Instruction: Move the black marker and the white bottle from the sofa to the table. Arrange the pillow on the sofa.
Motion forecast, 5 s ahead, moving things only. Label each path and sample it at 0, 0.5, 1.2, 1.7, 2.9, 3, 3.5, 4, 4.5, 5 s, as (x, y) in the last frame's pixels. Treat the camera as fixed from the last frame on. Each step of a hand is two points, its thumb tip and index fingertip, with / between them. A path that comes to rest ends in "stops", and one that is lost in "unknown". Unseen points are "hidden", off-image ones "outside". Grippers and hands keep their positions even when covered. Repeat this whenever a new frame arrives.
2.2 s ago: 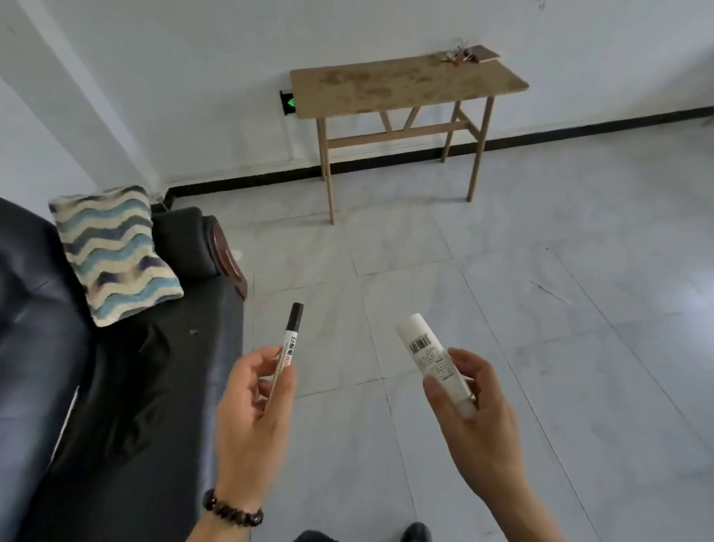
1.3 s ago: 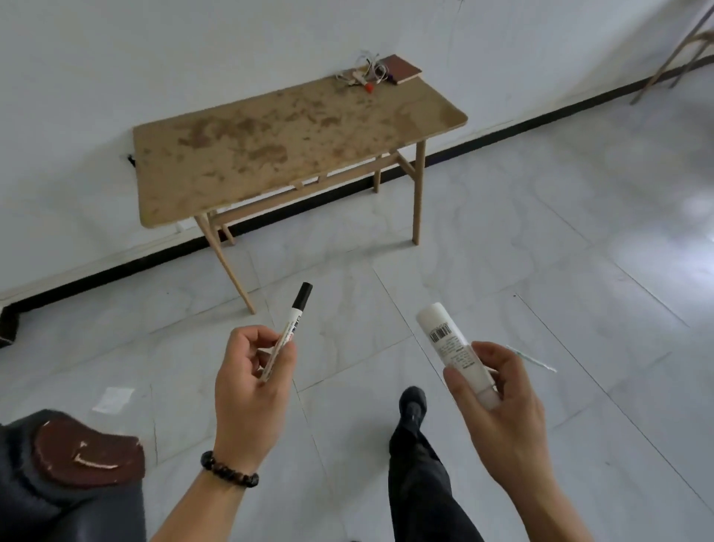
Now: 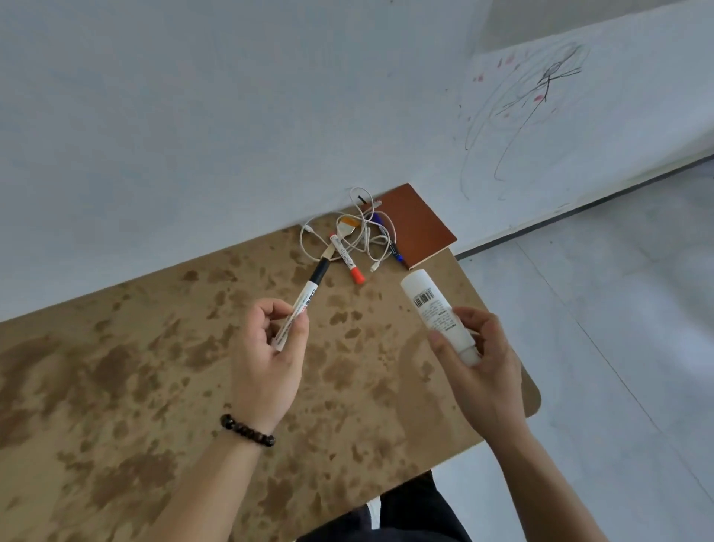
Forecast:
black marker: (302, 302) (333, 278) (349, 280) (349, 280) (349, 280) (349, 280) hidden hidden hidden hidden
white bottle: (440, 316) (405, 233) (335, 190) (319, 193) (322, 245) (322, 245) hidden hidden hidden hidden
left hand: (304, 313)/(296, 316) (336, 287)/(333, 285) (325, 317)/(305, 297) (325, 315)/(304, 294) outside outside unknown
right hand: (431, 334)/(455, 317) (404, 261)/(414, 247) (337, 203)/(340, 188) (312, 209)/(320, 189) (385, 438)/(372, 400) (396, 463)/(378, 420) outside unknown

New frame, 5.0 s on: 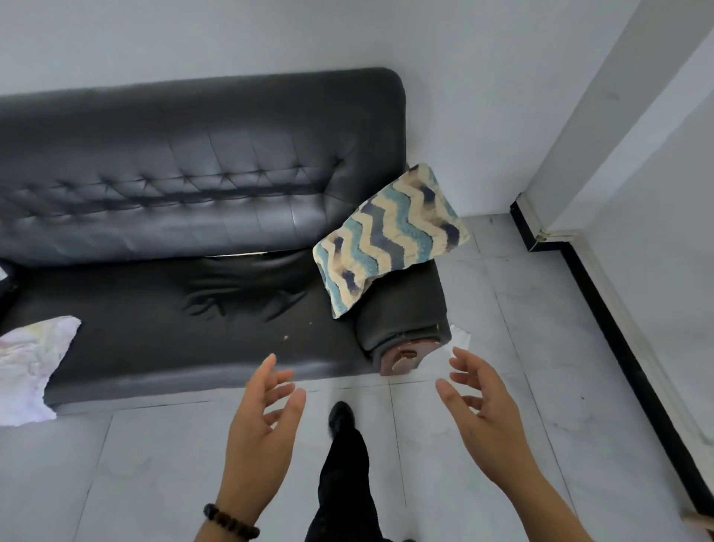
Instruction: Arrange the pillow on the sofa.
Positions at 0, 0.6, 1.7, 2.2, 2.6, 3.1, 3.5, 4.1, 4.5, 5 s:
wavy-striped pillow: (387, 238) (387, 238) (399, 246) (368, 218) (292, 224) (286, 231) (281, 230) (259, 234) stops
left hand: (299, 394)/(278, 354) (341, 212)/(334, 198) (392, 224)/(375, 227) (362, 209)/(347, 213) (291, 202)/(277, 202) (254, 238)/(255, 225) (244, 215)/(247, 214) (233, 234)/(227, 217) (236, 235)/(229, 227) (124, 210)/(116, 204)
right hand: (440, 382)/(453, 354) (401, 208)/(409, 193) (430, 244)/(443, 232) (374, 210)/(400, 178) (316, 210)/(325, 202) (308, 231)/(306, 212) (314, 220)/(314, 216) (286, 241)/(284, 219) (280, 241)/(285, 224) (218, 186)/(228, 179)

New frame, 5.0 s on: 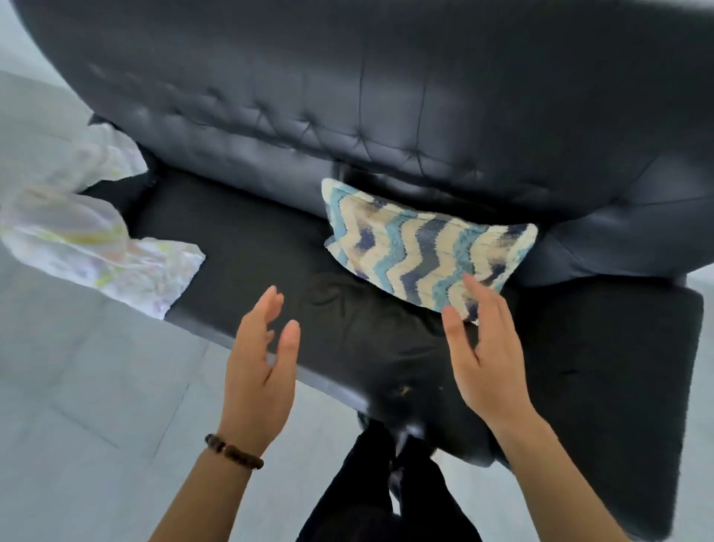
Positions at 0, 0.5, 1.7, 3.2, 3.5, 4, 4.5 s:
left hand: (291, 326)/(279, 287) outside outside outside outside outside outside
right hand: (453, 307)/(466, 274) outside outside outside outside outside outside

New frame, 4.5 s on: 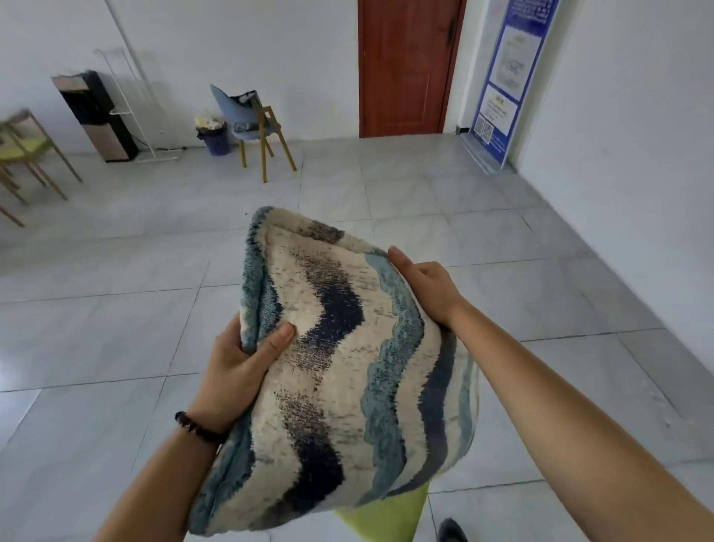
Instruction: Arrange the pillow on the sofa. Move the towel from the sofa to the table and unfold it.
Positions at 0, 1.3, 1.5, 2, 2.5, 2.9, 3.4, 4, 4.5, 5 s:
wavy-striped pillow with gray back: (340, 374) outside hidden hidden hidden outside outside outside outside outside

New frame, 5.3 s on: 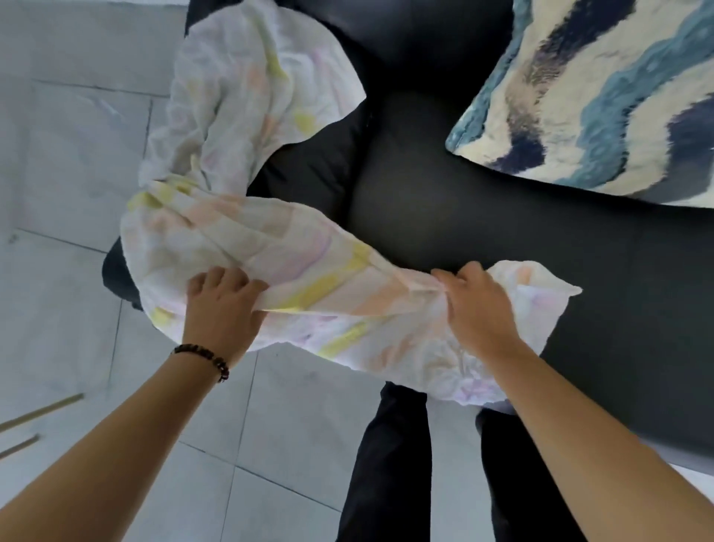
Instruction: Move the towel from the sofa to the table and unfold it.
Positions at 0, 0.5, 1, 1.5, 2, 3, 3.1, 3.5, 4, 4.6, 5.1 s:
white pastel-striped towel: (257, 251) (404, 268) (408, 319) outside hidden hidden hidden hidden hidden hidden hidden
left hand: (257, 317)/(256, 292) (379, 247)/(372, 197) (363, 280)/(364, 275) outside unknown
right hand: (458, 299)/(441, 272) (594, 315)/(607, 275) (583, 347)/(564, 328) outside unknown

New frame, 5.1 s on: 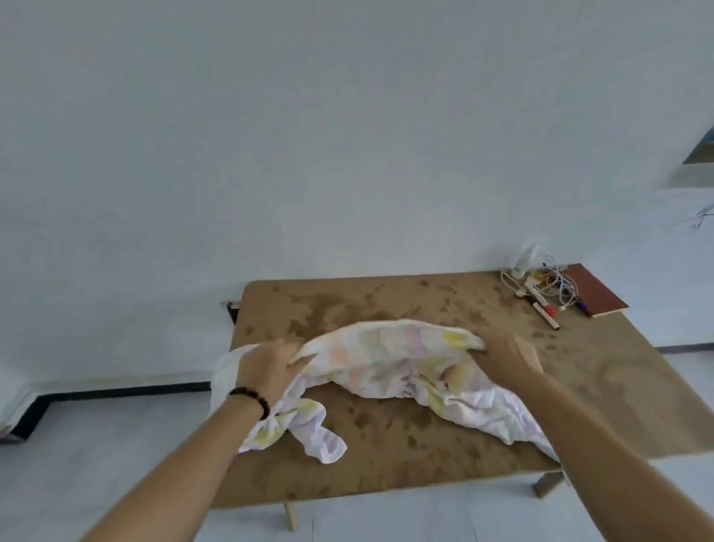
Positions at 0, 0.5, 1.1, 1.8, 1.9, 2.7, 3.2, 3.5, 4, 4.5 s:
white pastel-striped towel: (385, 360) (390, 400) (399, 309) (398, 397) (397, 399) (400, 213) (364, 175) (359, 289) (372, 350) (369, 368)
left hand: (314, 349)/(293, 367) (328, 460)/(311, 422) (327, 276)/(300, 264) (319, 462)/(314, 470) (320, 459)/(313, 462) (258, 94)/(270, 82) (205, 76)/(211, 69) (251, 310)/(254, 297) (254, 465)/(267, 439) (245, 497)/(248, 482)
right hand: (468, 346)/(469, 340) (467, 443)/(452, 403) (503, 261)/(503, 245) (476, 429)/(480, 415) (481, 427)/(481, 409) (539, 102)/(551, 91) (520, 99)/(538, 88) (478, 290)/(484, 281) (507, 436)/(495, 421) (504, 464)/(500, 453)

